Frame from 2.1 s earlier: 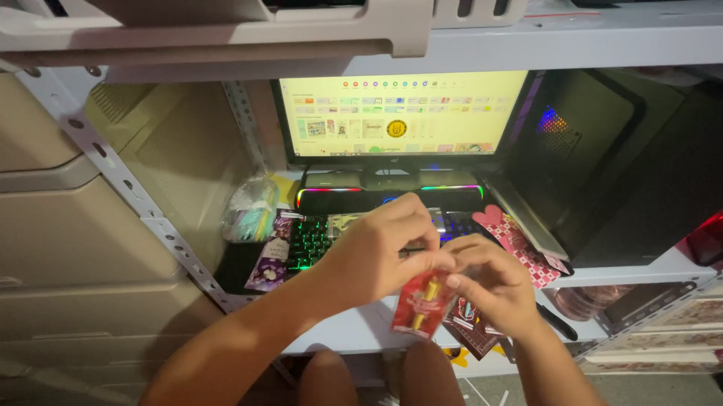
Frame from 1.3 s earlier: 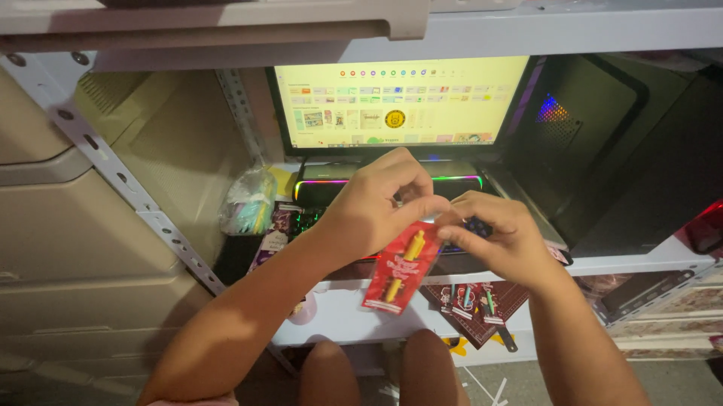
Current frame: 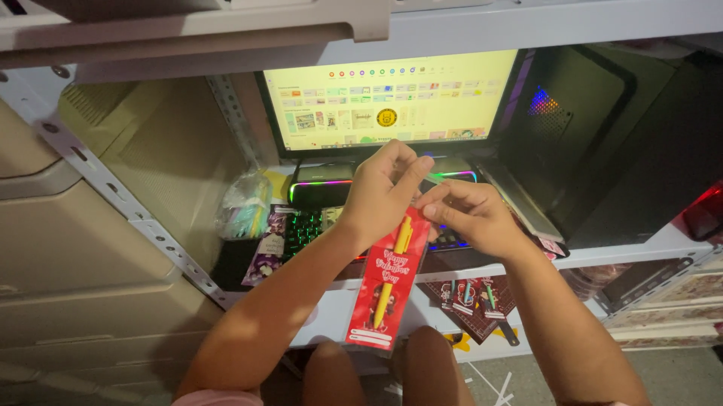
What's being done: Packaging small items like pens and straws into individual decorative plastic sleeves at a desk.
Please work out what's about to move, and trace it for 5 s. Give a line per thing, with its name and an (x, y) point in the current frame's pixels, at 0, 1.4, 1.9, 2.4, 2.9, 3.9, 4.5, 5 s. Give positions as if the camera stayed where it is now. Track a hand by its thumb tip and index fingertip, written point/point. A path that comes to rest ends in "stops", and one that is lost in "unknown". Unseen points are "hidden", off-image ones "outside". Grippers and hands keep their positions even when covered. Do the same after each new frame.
red Valentine card with yellow pen in clear sleeve: (391, 279) (390, 264) (424, 283) (410, 325) (401, 358) (416, 339) stops
left hand: (428, 156)/(420, 172) (434, 177)/(427, 182) (420, 252)/(426, 254) (368, 273)/(406, 271) (394, 317)/(398, 305) (407, 297)/(412, 288) (410, 298)/(411, 293) (404, 292)/(405, 299)
right hand: (425, 214)/(417, 207) (420, 230)/(417, 224) (475, 243)/(463, 219) (412, 343)/(403, 326) (423, 318)/(418, 314) (420, 308)/(416, 304) stops

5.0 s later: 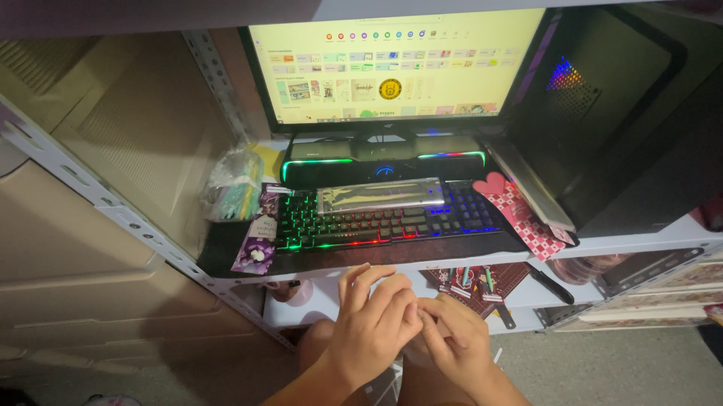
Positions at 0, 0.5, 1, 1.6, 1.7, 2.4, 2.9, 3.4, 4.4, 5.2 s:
red Valentine card with yellow pen in clear sleeve: (416, 352) (414, 350) (422, 329) (426, 316) (426, 316) (413, 323) (408, 325) (411, 332) (445, 277) (420, 277)
thin adhesive backing strip: hidden hidden (360, 271) (303, 253) (297, 254) hidden hidden hidden hidden hidden
left hand: (407, 296)/(408, 303) (402, 293)/(401, 294) (326, 260)/(332, 266) (284, 257)/(285, 226) (273, 259)/(283, 230) (398, 309)/(398, 284) (403, 288)/(401, 287) (403, 282)/(407, 274) (397, 257)/(387, 217) (411, 239)/(410, 232)
right hand: (421, 315)/(414, 308) (419, 312)/(412, 305) (439, 299)/(434, 294) (447, 291)/(441, 285) (448, 289)/(442, 283) (439, 283)/(433, 279) (437, 285)/(441, 272) (442, 285)/(449, 263) (444, 226)/(450, 227) (417, 246)/(420, 226)

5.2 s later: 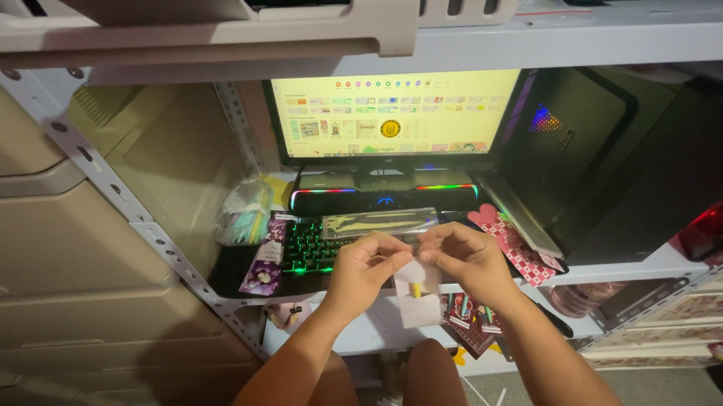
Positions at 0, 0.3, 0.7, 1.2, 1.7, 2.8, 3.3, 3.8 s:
red Valentine card with yellow pen in clear sleeve: (417, 289) (414, 297) (411, 300) (412, 301) (422, 302) (431, 293) (422, 290) (415, 298)
left hand: (409, 254)/(407, 248) (404, 252)/(403, 243) (401, 256)/(399, 245) (390, 261)/(400, 263) (396, 271)/(405, 266) (421, 262)/(414, 246) (410, 257)/(386, 221) (417, 271)/(407, 254)
right hand: (414, 261)/(416, 243) (422, 254)/(425, 243) (425, 256)/(431, 242) (439, 256)/(438, 259) (443, 251)/(441, 258) (462, 234)/(453, 217) (430, 253)/(438, 215) (425, 258)/(433, 223)

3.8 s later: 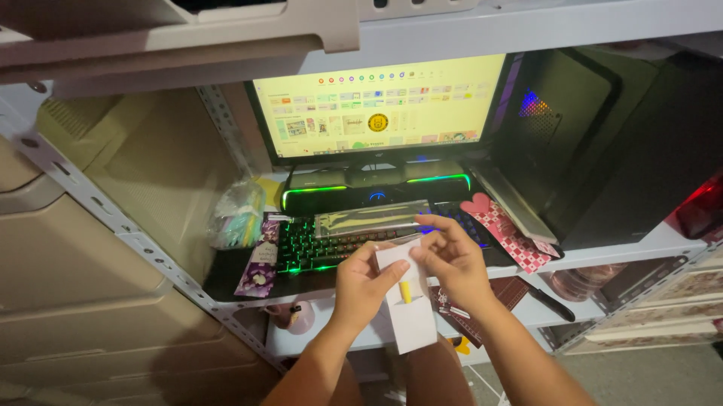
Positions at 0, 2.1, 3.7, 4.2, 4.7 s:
red Valentine card with yellow pen in clear sleeve: (407, 293) (479, 305) stops
left hand: (407, 267)/(397, 250) outside/(361, 402) (260, 289)/(231, 281) (263, 291)/(225, 287) (267, 283)/(233, 269)
right hand: (414, 253)/(421, 217) (479, 370)/(475, 360) unknown

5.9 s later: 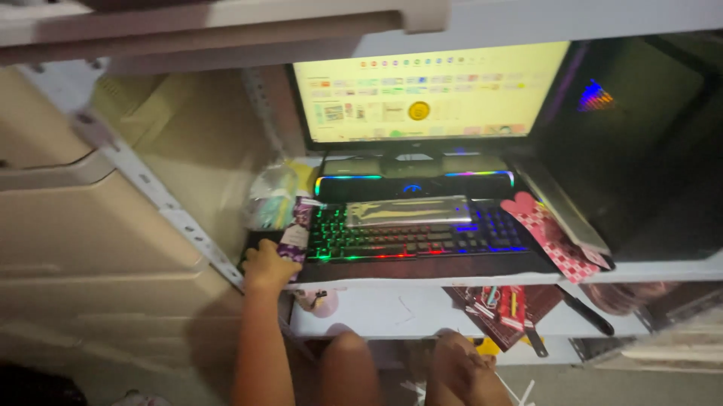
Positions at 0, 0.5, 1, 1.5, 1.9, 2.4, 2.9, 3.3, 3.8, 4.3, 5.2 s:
purple Valentine card with pale label: (295, 238) (284, 235) (266, 213) (406, 348) (444, 335) (432, 336) (439, 320) (413, 336) (413, 328) (406, 326) (398, 322)
mint green pen: hidden hidden hidden hidden hidden hidden (276, 233) hidden hidden hidden (457, 295)
left hand: (299, 267)/(273, 249) (266, 244)/(256, 228) (230, 228)/(232, 213) (378, 302)/(390, 291) (266, 241)/(259, 229) (261, 218)/(257, 213) (265, 248)/(265, 240) (387, 309)/(391, 304) (403, 321)/(383, 285) (400, 321)/(395, 298) (396, 332)/(402, 295)
right hand: (458, 378)/(452, 350) (450, 366)/(454, 354) (453, 372)/(454, 370) (408, 351)/(406, 329) (445, 342)/(441, 325) (435, 347)/(429, 333) (443, 325)/(438, 315) (422, 346)/(410, 328) (417, 335)/(410, 315) (410, 334)/(403, 317) (453, 310)/(449, 296)

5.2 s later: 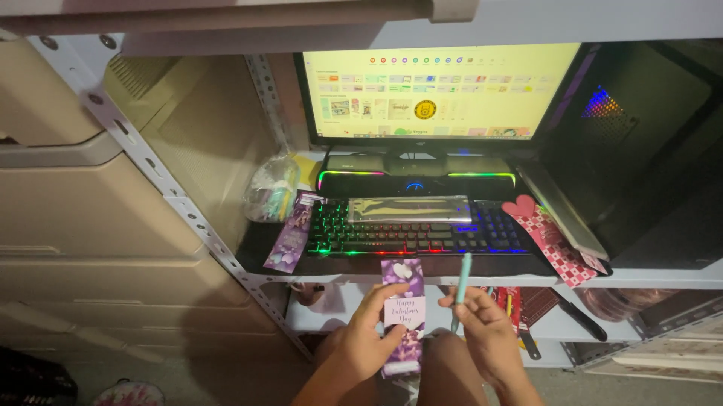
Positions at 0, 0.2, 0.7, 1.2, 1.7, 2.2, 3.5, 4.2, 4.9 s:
purple Valentine card with pale label: (403, 316) (411, 311) (419, 318) (423, 327) (424, 335) (416, 345) (413, 348) (414, 334) (416, 326)
mint green pen: (461, 292) (481, 287) (469, 283) (478, 283) (471, 286) (458, 295) (437, 301) (415, 326) (419, 319)
left hand: (401, 326)/(408, 290) (403, 329)/(418, 292) (411, 335)/(429, 298) (416, 331)/(427, 294) (420, 329)/(433, 304) (423, 347)/(431, 298) (409, 355)/(427, 288) (410, 311)/(417, 274) (420, 322)/(415, 272)
right hand: (457, 307)/(453, 294) (471, 296)/(469, 285) (460, 291)/(456, 282) (468, 292)/(465, 282) (460, 300)/(462, 280) (472, 280)/(458, 273) (456, 276)/(449, 259) (433, 283)/(416, 272) (420, 287)/(432, 298)

